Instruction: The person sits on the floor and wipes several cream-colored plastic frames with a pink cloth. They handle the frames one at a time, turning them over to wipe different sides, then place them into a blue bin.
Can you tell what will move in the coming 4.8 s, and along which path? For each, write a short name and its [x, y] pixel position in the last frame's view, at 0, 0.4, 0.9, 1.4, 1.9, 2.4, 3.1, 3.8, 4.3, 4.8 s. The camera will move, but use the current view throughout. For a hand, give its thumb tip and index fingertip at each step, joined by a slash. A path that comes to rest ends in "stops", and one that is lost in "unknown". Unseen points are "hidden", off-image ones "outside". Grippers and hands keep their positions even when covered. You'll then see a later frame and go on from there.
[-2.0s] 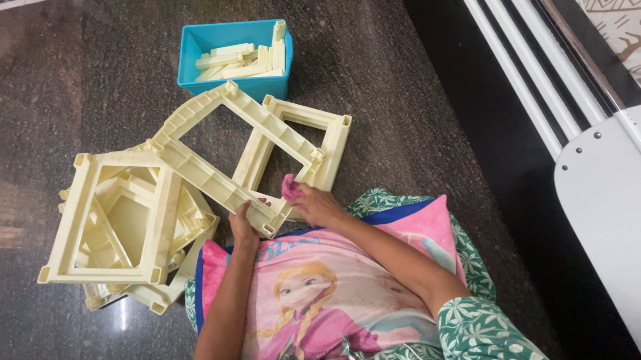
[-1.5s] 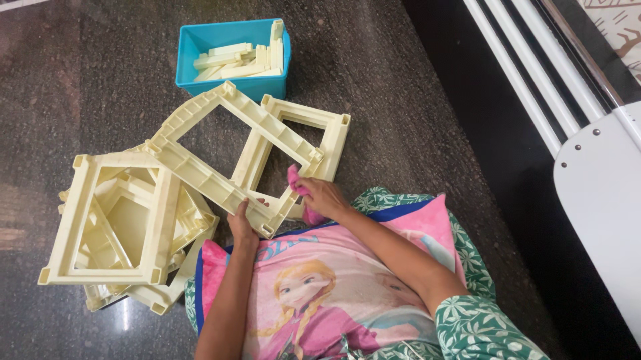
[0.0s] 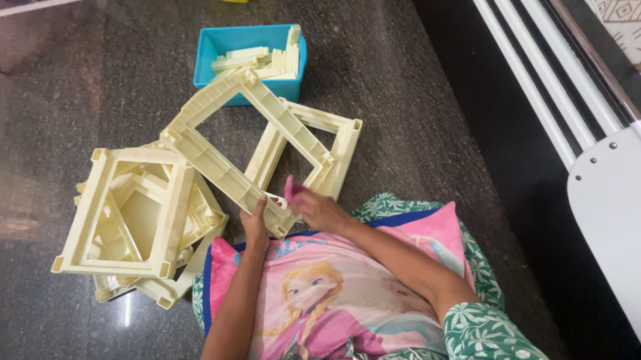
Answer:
pink cloth: [292, 192] [330, 188] [327, 195] [327, 200] [327, 202] [301, 199] [340, 184] [341, 195] [351, 193] [343, 170]
cream plastic frame: [248, 150] [246, 150] [244, 154] [243, 150] [246, 147] [246, 156] [261, 155] [271, 163] [276, 156] [292, 158]
left hand: [265, 196]/[262, 194] [265, 197]/[262, 193] [256, 196]/[256, 193] [242, 197]/[253, 193] [244, 196]/[257, 196] [238, 195]/[259, 197] [240, 195]/[263, 201] [244, 197]/[267, 204] [247, 199]/[270, 207] [259, 202]/[276, 209]
right hand: [303, 209]/[289, 202] [333, 181]/[328, 169] [330, 186]/[326, 170] [324, 188]/[319, 176] [322, 192]/[320, 177] [303, 215]/[295, 199] [339, 172]/[335, 157] [331, 184]/[331, 162] [346, 170]/[341, 154] [338, 164]/[348, 144]

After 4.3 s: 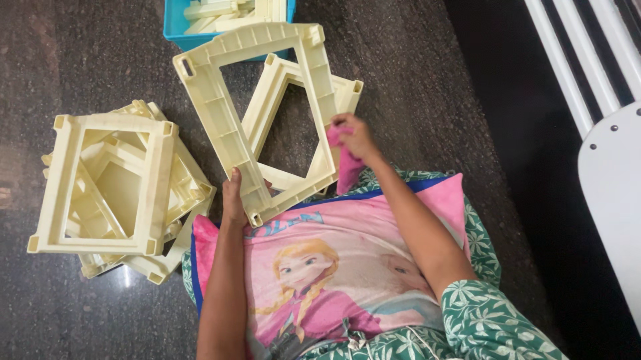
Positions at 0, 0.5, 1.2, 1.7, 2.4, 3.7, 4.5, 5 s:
pink cloth: [345, 158] [336, 134] [349, 121] [265, 160] [334, 174] [291, 172] [294, 181] [295, 183]
cream plastic frame: [262, 120] [280, 122] [295, 128] [247, 92] [266, 123] [252, 133] [260, 143] [271, 134]
left hand: [233, 169]/[259, 176] [246, 171]/[266, 178] [257, 174]/[272, 182] [252, 164]/[252, 157] [228, 186]/[187, 160] [236, 165]/[242, 164] [232, 166]/[247, 167] [230, 168]/[253, 169]
right hand: [339, 134]/[334, 116] [330, 128]/[342, 105] [355, 110]/[355, 93] [272, 166]/[265, 137] [312, 144]/[307, 132] [283, 187]/[284, 155] [304, 195]/[293, 174] [298, 175]/[291, 156]

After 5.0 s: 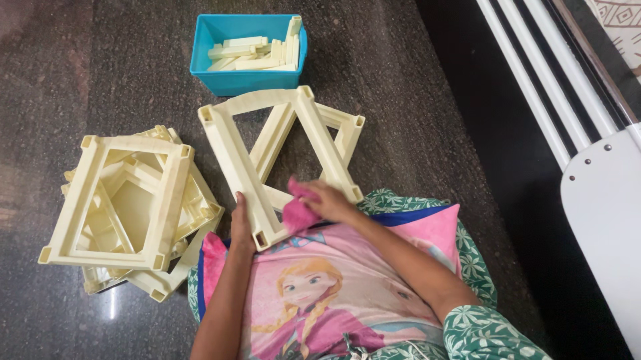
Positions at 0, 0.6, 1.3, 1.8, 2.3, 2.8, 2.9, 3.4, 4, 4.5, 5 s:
pink cloth: [298, 210] [293, 205] [256, 208] [266, 60] [327, 142] [262, 210] [264, 210] [279, 205] [284, 196] [231, 142] [264, 199]
cream plastic frame: [278, 163] [260, 157] [249, 155] [279, 155] [250, 148] [235, 150] [233, 148] [234, 153] [244, 152] [280, 159] [260, 155]
left hand: [239, 193]/[259, 195] [223, 197]/[243, 195] [211, 198]/[232, 184] [250, 197]/[264, 203] [231, 196]/[239, 193] [215, 194]/[230, 188] [212, 194]/[230, 188] [209, 195]/[229, 187] [208, 194]/[229, 183] [233, 193]/[256, 190] [232, 191]/[248, 190]
right hand: [302, 202]/[297, 184] [304, 230]/[292, 203] [265, 237]/[253, 208] [260, 83]/[266, 50] [335, 157]/[335, 134] [285, 227]/[266, 210] [285, 226]/[270, 212] [296, 222]/[285, 211] [295, 207]/[285, 190] [231, 157]/[227, 140] [287, 206]/[276, 195]

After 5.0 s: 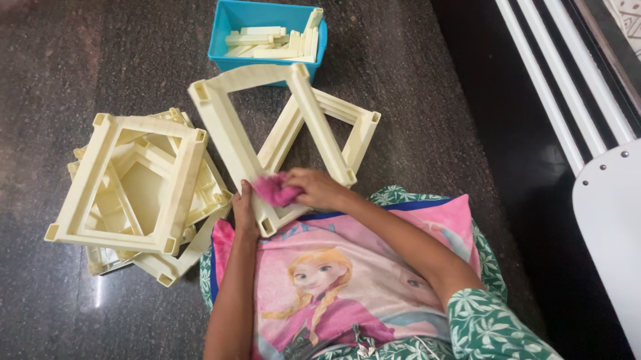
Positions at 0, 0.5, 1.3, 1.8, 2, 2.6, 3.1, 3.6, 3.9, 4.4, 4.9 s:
pink cloth: [275, 190] [334, 163] [301, 198] [317, 188] [286, 197] [316, 177] [290, 198] [315, 184] [315, 180] [296, 192] [310, 178]
cream plastic frame: [272, 146] [253, 147] [258, 150] [260, 146] [262, 143] [259, 143] stops
left hand: [243, 181]/[259, 181] [243, 180]/[243, 177] [247, 184]/[245, 181] [253, 185]/[252, 183] [258, 188]/[256, 183] [255, 186]/[251, 181] stops
right hand: [298, 199]/[288, 187] [351, 168]/[347, 154] [308, 218]/[299, 193] [325, 198]/[309, 179] [303, 219]/[288, 201] [330, 188]/[318, 173] [309, 210]/[292, 203] [325, 193]/[310, 184] [324, 194]/[314, 183] [308, 205]/[296, 199] [317, 197]/[307, 188]

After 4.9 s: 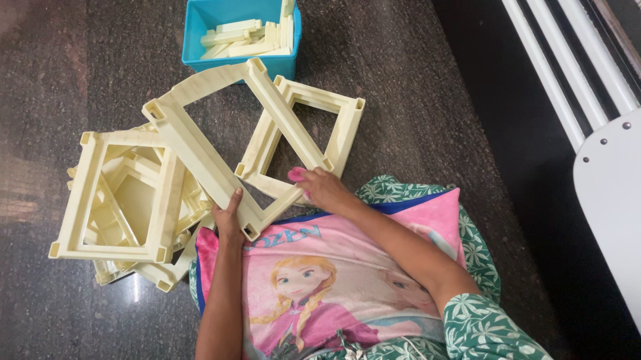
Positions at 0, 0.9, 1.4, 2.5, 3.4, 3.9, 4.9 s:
pink cloth: [297, 176] [301, 177] [270, 202] [307, 174] [317, 199] [317, 199] [317, 194]
cream plastic frame: [239, 146] [241, 144] [247, 138] [160, 166] [145, 174] [150, 182] [154, 175]
stack of cream plastic frames: [301, 140] [301, 140] [301, 140] [301, 140] [301, 140] [313, 144] [281, 142]
left hand: [240, 190]/[236, 188] [242, 189]/[238, 187] [250, 190]/[245, 187] [157, 201]/[117, 219] [143, 201]/[148, 195] [158, 211]/[131, 229] [299, 174]/[275, 155]
right hand: [307, 195]/[295, 187] [313, 188]/[300, 176] [289, 217]/[276, 210] [321, 185]/[309, 175] [324, 209]/[318, 188] [320, 210]/[319, 188] [305, 187]/[298, 177]

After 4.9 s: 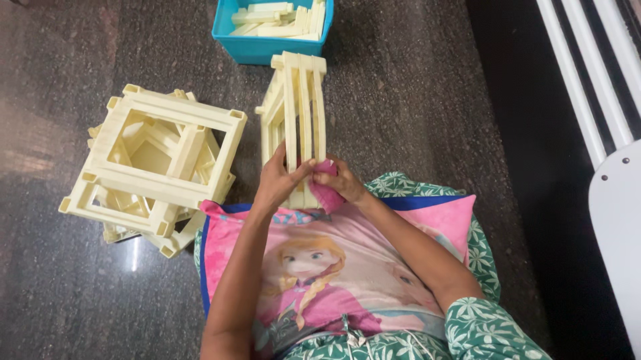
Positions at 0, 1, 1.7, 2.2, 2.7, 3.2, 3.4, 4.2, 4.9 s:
pink cloth: [327, 186] [315, 174] [333, 194] [331, 197] [340, 189] [337, 187] [330, 192] [370, 170] [379, 167]
stack of cream plastic frames: [297, 130] [326, 109] [335, 146] [334, 150] [339, 144] [328, 140] [334, 145] [312, 152] [323, 133]
left hand: [312, 164]/[290, 143] [318, 116]/[303, 101] [321, 159]/[301, 139] [339, 125]/[315, 88] [347, 114]/[322, 83] [318, 104]/[289, 79] [318, 117]/[290, 93] [262, 151]/[252, 133] [252, 159]/[248, 135]
right hand: [316, 178]/[310, 167] [308, 164]/[313, 148] [345, 144]/[328, 139] [330, 140]/[321, 134] [347, 130]/[335, 128] [342, 135]/[332, 129] [331, 143]/[321, 136] [359, 131]/[373, 127] [377, 127]/[385, 123]

